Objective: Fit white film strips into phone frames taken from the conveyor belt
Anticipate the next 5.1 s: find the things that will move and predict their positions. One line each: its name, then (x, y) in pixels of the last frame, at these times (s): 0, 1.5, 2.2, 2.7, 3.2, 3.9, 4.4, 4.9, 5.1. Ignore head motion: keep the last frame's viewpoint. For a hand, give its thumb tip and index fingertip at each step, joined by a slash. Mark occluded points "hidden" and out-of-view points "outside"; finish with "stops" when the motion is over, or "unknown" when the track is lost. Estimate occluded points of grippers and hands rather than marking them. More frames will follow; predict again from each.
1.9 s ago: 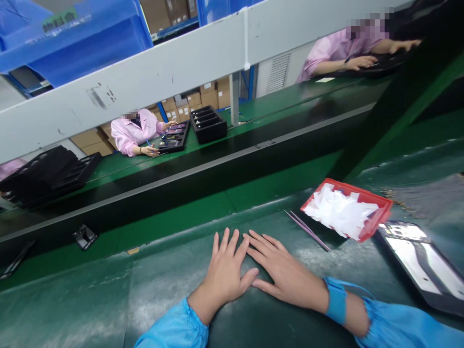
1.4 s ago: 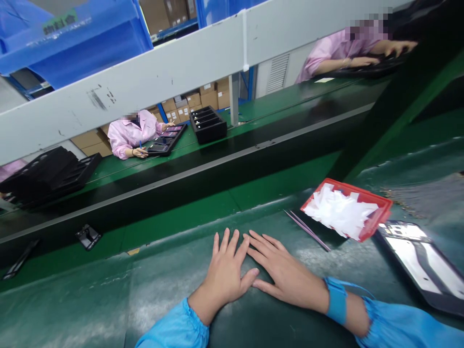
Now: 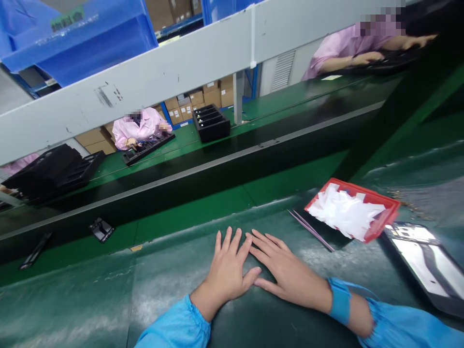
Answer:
black phone frame with flex cable: (102, 230) (117, 220) (260, 244) (256, 237) (253, 234) (256, 233) (254, 237) (270, 249) (272, 249)
white film strip: hidden hidden hidden hidden (267, 271) (267, 239) hidden hidden hidden
left hand: (260, 272)/(251, 236) (127, 222)/(111, 221) (237, 235)/(230, 226) (245, 247)/(240, 241) (238, 242)/(234, 240) (234, 236)/(230, 232) (232, 236)/(228, 229) (232, 237)/(228, 233) (246, 245)/(234, 226)
right hand: (256, 273)/(241, 242) (252, 271)/(243, 247) (253, 246)/(245, 237) (263, 243)/(260, 231) (256, 252)/(253, 254) (271, 232)/(270, 236) (301, 219)/(291, 201) (266, 248)/(255, 243) (271, 243)/(264, 245)

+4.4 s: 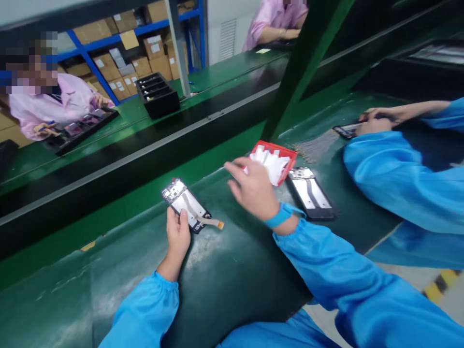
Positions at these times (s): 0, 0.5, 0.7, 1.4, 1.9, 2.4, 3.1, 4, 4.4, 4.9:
black phone frame with flex cable: (186, 205) (199, 213) (203, 212) (205, 213) (206, 213) (205, 216) (199, 205) (203, 208) (198, 214) (196, 225)
left hand: (184, 209)/(182, 205) (185, 210)/(182, 208) (197, 214)/(187, 200) (204, 216)/(193, 202) (203, 215)/(195, 206) (201, 213)/(194, 207) (189, 208)/(181, 202) (196, 217)/(185, 209) (192, 210)/(183, 207) (197, 213)/(188, 204)
right hand: (236, 181)/(228, 167) (211, 212)/(203, 210) (215, 206)/(211, 210) (208, 215)/(203, 213) (208, 215)/(202, 214) (207, 217)/(202, 216) (215, 198)/(212, 185) (200, 216)/(208, 187) (204, 213)/(205, 199) (204, 224)/(212, 222)

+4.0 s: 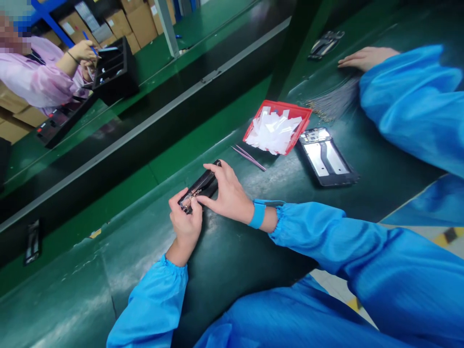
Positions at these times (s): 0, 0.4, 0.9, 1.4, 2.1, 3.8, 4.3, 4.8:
black phone frame with flex cable: (200, 189) (196, 196) (195, 207) (206, 214) (200, 214) (134, 182) stops
left hand: (194, 198)/(183, 192) (189, 192)/(180, 189) (194, 194)/(185, 186) (206, 201)/(198, 192) (196, 198)/(189, 192) unknown
right hand: (198, 196)/(204, 166) (203, 193)/(202, 179) (204, 205)/(211, 202) (203, 200)/(202, 191) (202, 206)/(197, 196) (202, 207)/(198, 204) (202, 208)/(198, 203) (205, 202)/(200, 200)

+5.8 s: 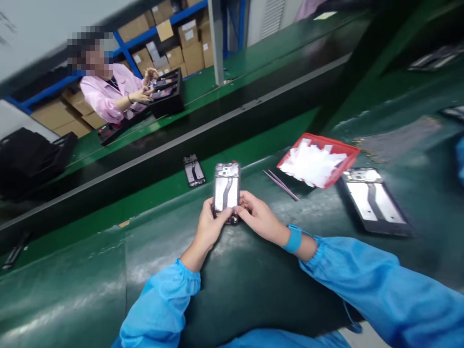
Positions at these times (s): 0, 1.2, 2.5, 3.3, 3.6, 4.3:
black phone frame with flex cable: (227, 192) (221, 189) (238, 201) (234, 204) stops
right hand: (235, 207)/(230, 201) (230, 211)/(230, 212) (240, 201)/(230, 200) (234, 209)/(230, 209) stops

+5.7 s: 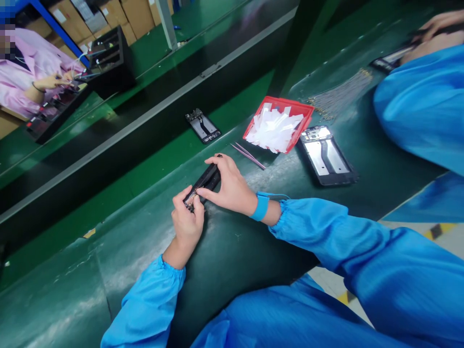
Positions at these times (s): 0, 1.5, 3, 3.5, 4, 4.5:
black phone frame with flex cable: (203, 186) (204, 209) (179, 195) (153, 172) (131, 169) (131, 169)
left hand: (197, 198)/(187, 189) (205, 200)/(196, 186) (167, 188)/(169, 179) (145, 177)/(149, 180) (149, 184)/(141, 198) (174, 193)/(165, 206)
right hand: (198, 190)/(205, 162) (201, 195)/(200, 191) (197, 207)/(190, 194) (194, 201)/(193, 195) (200, 200)/(203, 205) (202, 216)/(208, 215)

